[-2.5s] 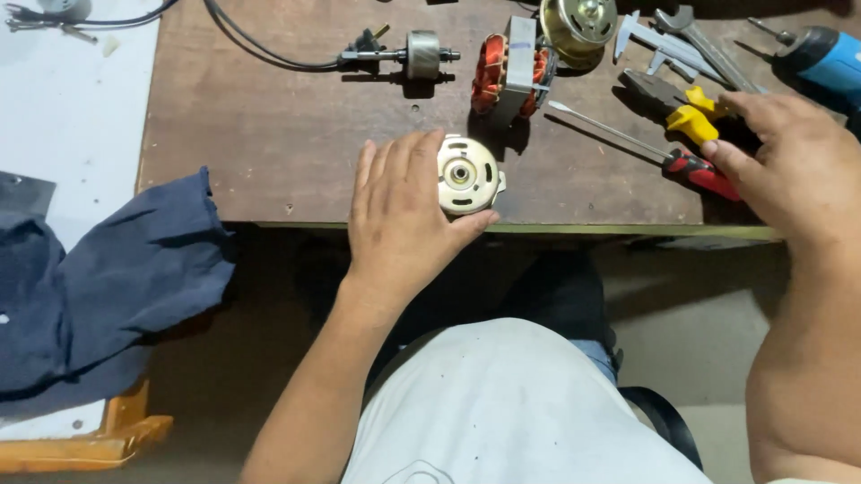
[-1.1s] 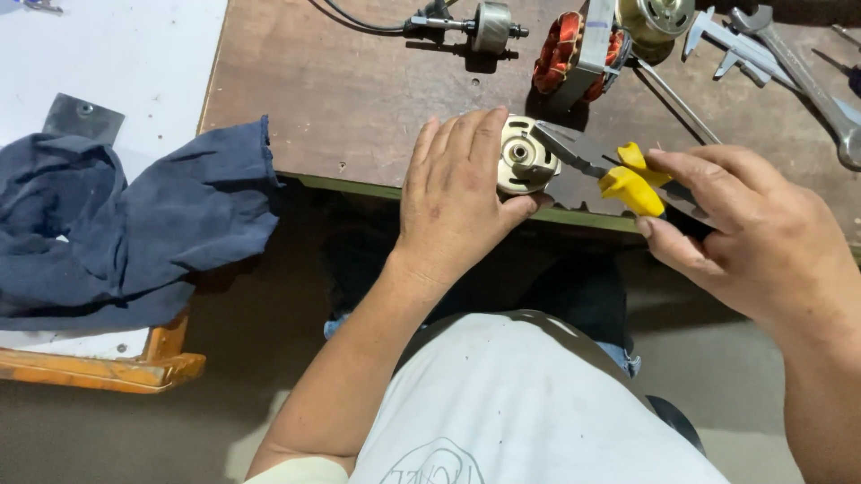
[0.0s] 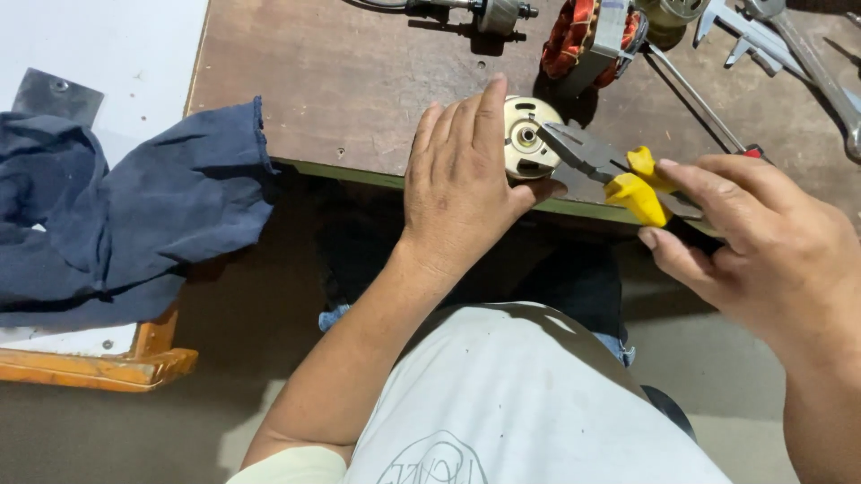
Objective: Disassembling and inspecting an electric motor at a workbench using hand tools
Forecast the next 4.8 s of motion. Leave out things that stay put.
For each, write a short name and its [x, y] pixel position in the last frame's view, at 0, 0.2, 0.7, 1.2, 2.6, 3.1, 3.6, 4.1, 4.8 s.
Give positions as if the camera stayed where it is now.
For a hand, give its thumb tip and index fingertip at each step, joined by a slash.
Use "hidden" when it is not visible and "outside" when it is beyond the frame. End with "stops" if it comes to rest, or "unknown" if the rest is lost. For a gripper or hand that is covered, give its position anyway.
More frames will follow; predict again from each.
yellow and black handled pliers: [632, 184] [623, 175] [591, 187] [657, 148] [663, 143] [620, 160] [676, 135] [653, 138] [627, 159]
left hand: [545, 188]/[496, 83] [572, 187]/[473, 72] [557, 181]/[477, 79] [568, 185]/[483, 82] [541, 184]/[493, 86] [529, 193]/[509, 89] [531, 195]/[510, 90] [522, 199]/[504, 95] [527, 197]/[503, 95]
right hand: [653, 229]/[668, 162] [642, 221]/[661, 153] [622, 237]/[624, 172] [662, 209]/[695, 118] [674, 204]/[696, 120] [648, 205]/[643, 133] [680, 193]/[702, 109] [653, 198]/[664, 118] [639, 213]/[635, 137]

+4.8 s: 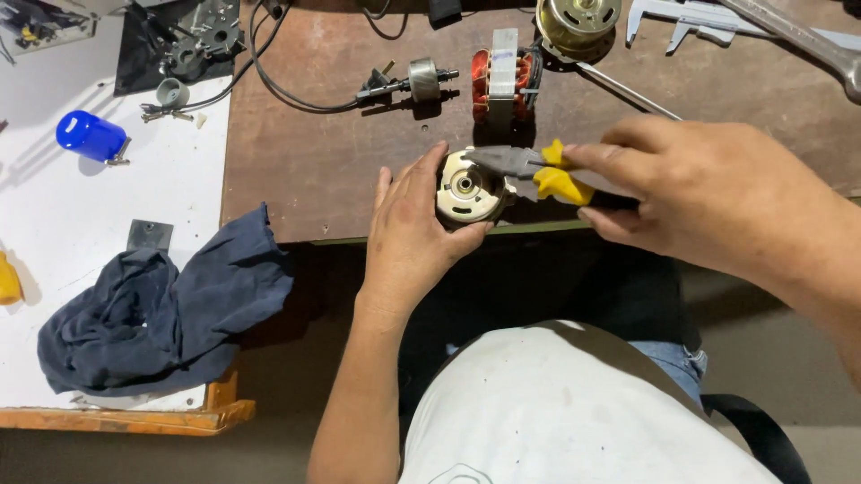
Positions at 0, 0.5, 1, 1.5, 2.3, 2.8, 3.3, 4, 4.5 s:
yellow and black handled pliers: [556, 175] [801, 88] [779, 81] stops
brass motor front end cap: [467, 186] [473, 185] [501, 225] [543, 285] [472, 287] [402, 280] [390, 273] [442, 289] [462, 302]
steel rotor with shaft: [424, 79] [424, 79] [424, 79] [424, 79] [424, 79] [444, 48] [463, 42] [526, 270] [501, 290]
left hand: [488, 225]/[443, 145] [482, 224]/[444, 149] [518, 253]/[479, 195] [571, 314]/[516, 258] [497, 317]/[452, 245] [352, 273]/[425, 255] [343, 268]/[418, 254] [392, 277]/[468, 271] [422, 286]/[483, 274]
right hand: [601, 217]/[574, 149] [793, 140]/[790, 134] [652, 212]/[655, 157] [576, 285]/[547, 244] [525, 275]/[513, 216] [449, 90]/[463, 47] [465, 85]/[427, 22] [518, 316]/[499, 258] [504, 331]/[473, 284]

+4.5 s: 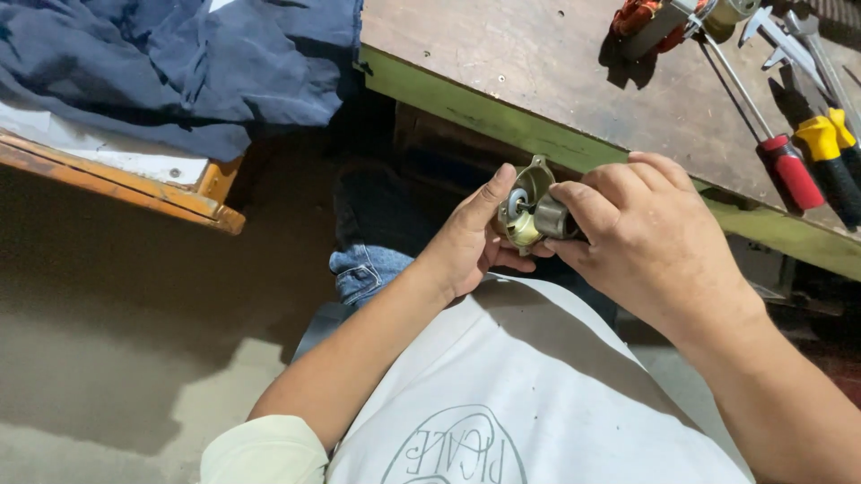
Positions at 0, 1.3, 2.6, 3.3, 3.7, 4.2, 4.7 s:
brass motor front end cap: [526, 206] [499, 203] [546, 207] [554, 222] [550, 220] [551, 220] [525, 210]
steel rotor with shaft: [552, 215] [502, 208] [539, 210] [525, 217] [525, 215] [523, 213] [537, 224]
left hand: [510, 168]/[546, 192] [484, 169]/[517, 189] [569, 259]/[537, 167] [585, 275]/[539, 174] [582, 270]/[535, 174] [583, 266]/[535, 170] [530, 205]/[533, 192]
right hand: [556, 248]/[563, 186] [506, 237]/[520, 189] [543, 239]/[555, 189] [565, 233]/[541, 215] [563, 237]/[542, 213] [562, 241]/[545, 210] [536, 248]/[557, 198]

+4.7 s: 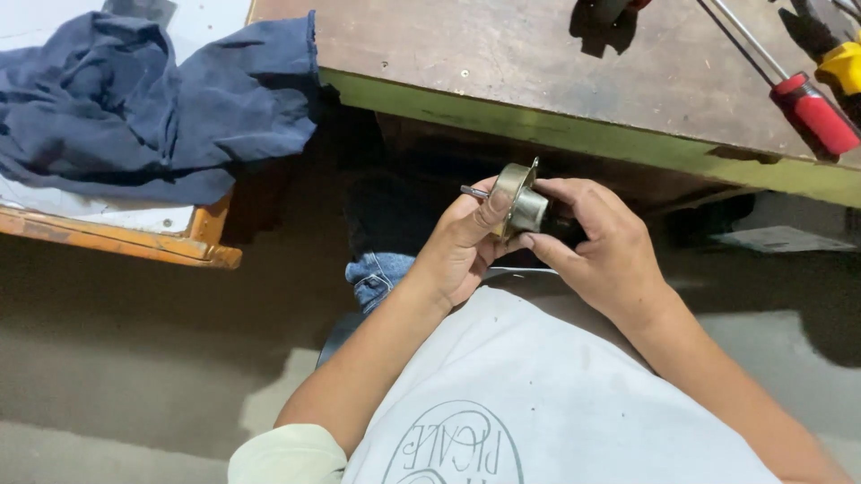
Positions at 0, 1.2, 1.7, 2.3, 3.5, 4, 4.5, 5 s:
brass motor front end cap: [511, 199] [504, 204] [494, 158] outside outside outside [553, 8] outside
steel rotor with shaft: [530, 210] [524, 212] [521, 167] outside outside [586, 5] [590, 9] outside
stator with copper windings: [612, 8] [612, 8] [612, 8] outside outside outside stops
left hand: [509, 194]/[521, 178] [505, 200]/[511, 179] [492, 148]/[504, 128] outside outside [539, 26]/outside [542, 83]/outside [529, 10]/outside
right hand: [527, 236]/[541, 182] [532, 234]/[539, 184] [579, 179]/[611, 106] [606, 10]/outside [579, 5]/outside [565, 41]/outside [578, 31]/outside outside

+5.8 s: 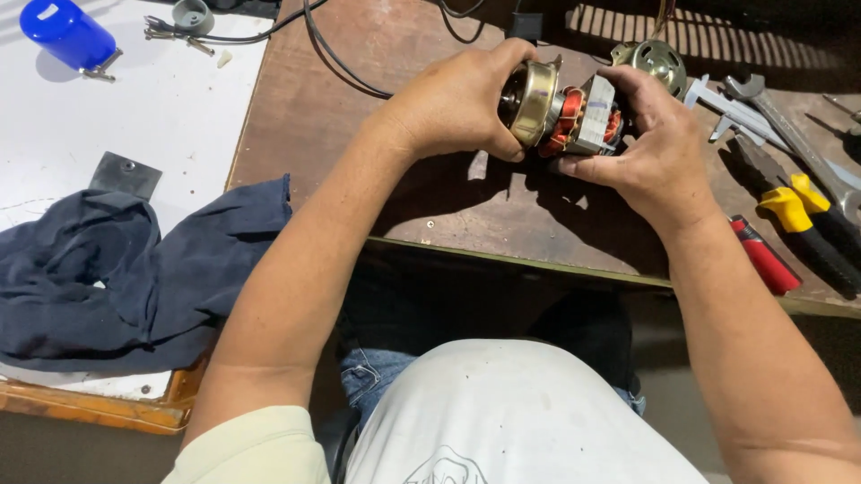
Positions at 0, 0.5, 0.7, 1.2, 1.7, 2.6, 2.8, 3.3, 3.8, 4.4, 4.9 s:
brass motor front end cap: [534, 104] [556, 114] [556, 114] [554, 105] [544, 93] [538, 89] [538, 96] [549, 96] [555, 111] [555, 105] [539, 73]
steel rotor with shaft: [554, 110] [527, 113] [527, 116] hidden hidden hidden hidden hidden hidden hidden hidden
stator with copper windings: [591, 117] [593, 116] [588, 115] [584, 109] [575, 92] [567, 90] [578, 98] [577, 97] [582, 102] [582, 100] [567, 68]
left hand: [514, 163]/[536, 66] [543, 169]/[561, 81] [545, 170]/[568, 86] [571, 173]/[574, 66] [541, 153]/[563, 53] [554, 151]/[586, 52] [557, 147]/[567, 68] [569, 163]/[592, 48] [570, 193]/[583, 42] [586, 159]/[583, 62] [578, 120]/[554, 47]
right hand: [555, 161]/[599, 70] [557, 160]/[596, 68] [553, 164]/[593, 67] [562, 169]/[591, 53] [563, 150]/[586, 37] [559, 165]/[590, 26] [646, 117]/outside [567, 161]/[587, 50] [575, 165]/[591, 54] [576, 164]/[593, 46] [615, 187]/[619, 157]

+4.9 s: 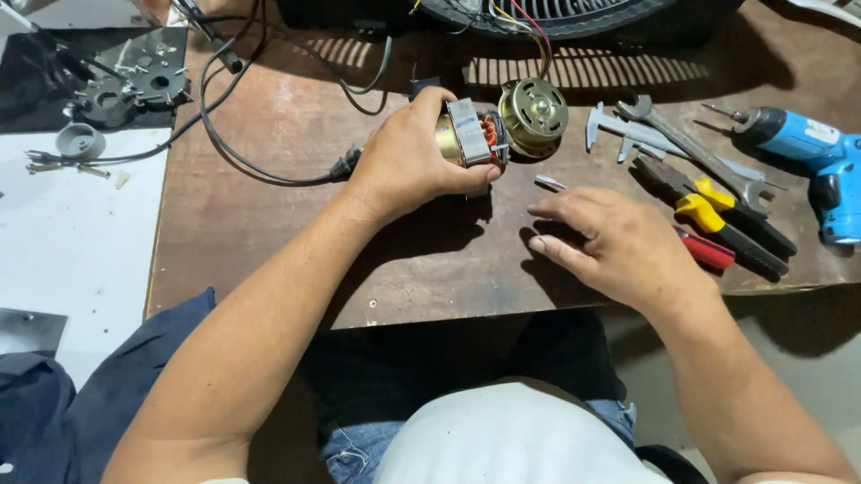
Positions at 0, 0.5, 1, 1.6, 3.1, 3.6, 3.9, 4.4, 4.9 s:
brass motor front end cap: [448, 138] [439, 141] [406, 144] [409, 123] [439, 161] [433, 152] [440, 164] [443, 161] [441, 154]
stator with copper windings: [471, 133] [464, 139] [441, 122] [456, 131] [470, 157] [466, 151] [470, 161] [470, 159] [468, 151]
brass motor rear end cap with wires: [534, 116] [530, 116] [565, 102] [553, 83] [531, 121] [516, 142] [514, 153] stops
left hand: [494, 177]/[457, 111] [485, 185]/[457, 118] [440, 129]/[444, 93] [466, 168]/[456, 92] [482, 213]/[470, 112] [483, 207]/[467, 110] [478, 216]/[472, 112] [481, 212]/[472, 113] [481, 203]/[463, 110]
right hand: [545, 230]/[542, 199] [522, 161]/[523, 69] [570, 126]/[550, 62] [586, 126]/[576, 40] [552, 167]/[538, 76] [532, 190]/[523, 101] [519, 199]/[500, 114] [512, 202]/[503, 116] [503, 201]/[502, 114]

